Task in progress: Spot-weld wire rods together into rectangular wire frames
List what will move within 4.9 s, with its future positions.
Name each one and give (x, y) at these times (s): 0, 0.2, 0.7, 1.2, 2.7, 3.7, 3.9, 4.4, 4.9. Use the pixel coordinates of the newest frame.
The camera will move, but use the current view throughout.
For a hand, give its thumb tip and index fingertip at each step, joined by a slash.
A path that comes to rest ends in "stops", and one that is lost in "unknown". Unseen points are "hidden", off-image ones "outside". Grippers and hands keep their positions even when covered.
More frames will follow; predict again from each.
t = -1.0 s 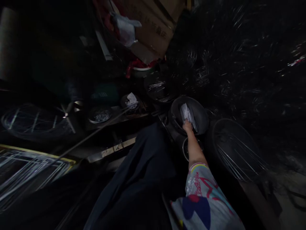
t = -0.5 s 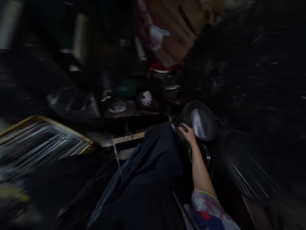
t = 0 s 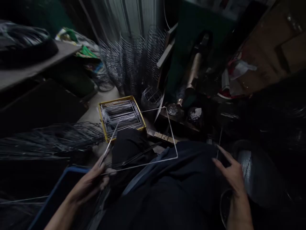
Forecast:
rectangular wire frame: (142, 139) (148, 142) (165, 134) (167, 148) (177, 137) (171, 141) (169, 141) (174, 141) (174, 143)
straight wire rod: (219, 144) (220, 146) (205, 139) (204, 152) (187, 131) (177, 138) (175, 141) (177, 140) (178, 141)
left hand: (106, 166)/(106, 152) (116, 166)/(116, 151) (141, 158)/(135, 143) (144, 135)/(149, 132) (160, 160)/(153, 144) (144, 162)/(139, 147) (142, 162)/(139, 148) (145, 161)/(141, 146) (146, 165)/(141, 148)
right hand: (213, 158)/(217, 146) (218, 172)/(220, 152) (201, 170)/(203, 151) (199, 163)/(202, 146) (181, 141)/(183, 131) (177, 170)/(174, 155) (177, 172)/(173, 157) (176, 174)/(173, 158) (177, 176)/(174, 162)

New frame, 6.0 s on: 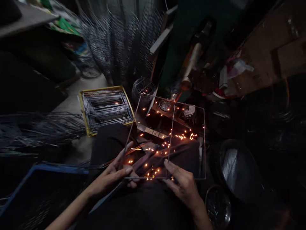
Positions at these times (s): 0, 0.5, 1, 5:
rectangular wire frame: (167, 139) (174, 97) (172, 85) (175, 128)
straight wire rod: (171, 139) (178, 96) (176, 82) hidden
left hand: (132, 169)/(130, 147) (150, 108)/(150, 96) (151, 95)/(147, 85) (163, 127)/(157, 130)
right hand: (167, 180)/(166, 163) (177, 117)/(180, 105) unknown

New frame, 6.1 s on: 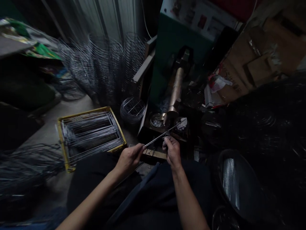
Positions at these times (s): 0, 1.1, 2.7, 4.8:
rectangular wire frame: (162, 136) (161, 128) (162, 130) hidden
small metal pin: (165, 137) (165, 128) (169, 133) hidden
left hand: (144, 149)/(144, 152) (144, 142)/(143, 147) (149, 139)/(147, 143) unknown
right hand: (165, 138)/(165, 142) (165, 130)/(165, 133) (170, 134)/(168, 139) (228, 185)/(229, 190)

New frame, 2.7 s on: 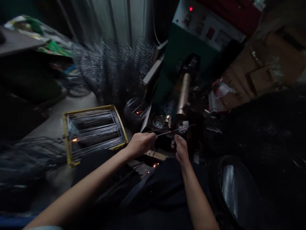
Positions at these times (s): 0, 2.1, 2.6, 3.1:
rectangular wire frame: (168, 132) hidden hidden (154, 191)
right hand: (175, 136)/(173, 141) (228, 193)/(229, 198) (229, 191)/(230, 194) (237, 192)/(234, 189)

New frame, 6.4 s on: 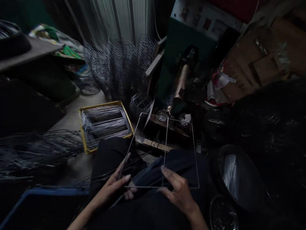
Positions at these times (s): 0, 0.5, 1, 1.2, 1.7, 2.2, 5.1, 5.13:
rectangular wire frame: (162, 152) (163, 153) (162, 153) (162, 151) (165, 143) (170, 104) hidden hidden
straight wire rod: (165, 151) (166, 151) (167, 152) (167, 151) (168, 144) (172, 103) hidden hidden
left hand: (131, 174)/(128, 159) (130, 180)/(127, 161) (129, 183)/(127, 161) (129, 181)/(127, 160) (135, 173)/(130, 151) (148, 115)/(145, 105) unknown
right hand: (160, 188)/(161, 168) (163, 191)/(161, 173) (164, 193)/(162, 175) (164, 191)/(162, 173) (163, 181)/(164, 163) (175, 124)/(177, 116) (236, 211)/(234, 214) (236, 211)/(235, 215)

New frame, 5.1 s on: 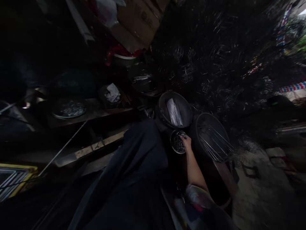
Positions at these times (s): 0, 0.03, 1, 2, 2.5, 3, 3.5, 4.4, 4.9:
rectangular wire frame: hidden hidden hidden (56, 140) (30, 135) (22, 135) (14, 130) outside outside
small metal pin: (180, 135) (180, 135) (148, 128) (136, 137) (100, 123) (85, 125) (44, 129) (25, 115) (15, 113)
right hand: (181, 134)/(182, 136) (181, 134)/(182, 136) (153, 131)/(147, 129) (137, 137)/(135, 136) (106, 125)/(99, 125) (86, 127)/(88, 131) (34, 126)/(54, 131) (16, 117)/(39, 125) (5, 115)/(32, 123)

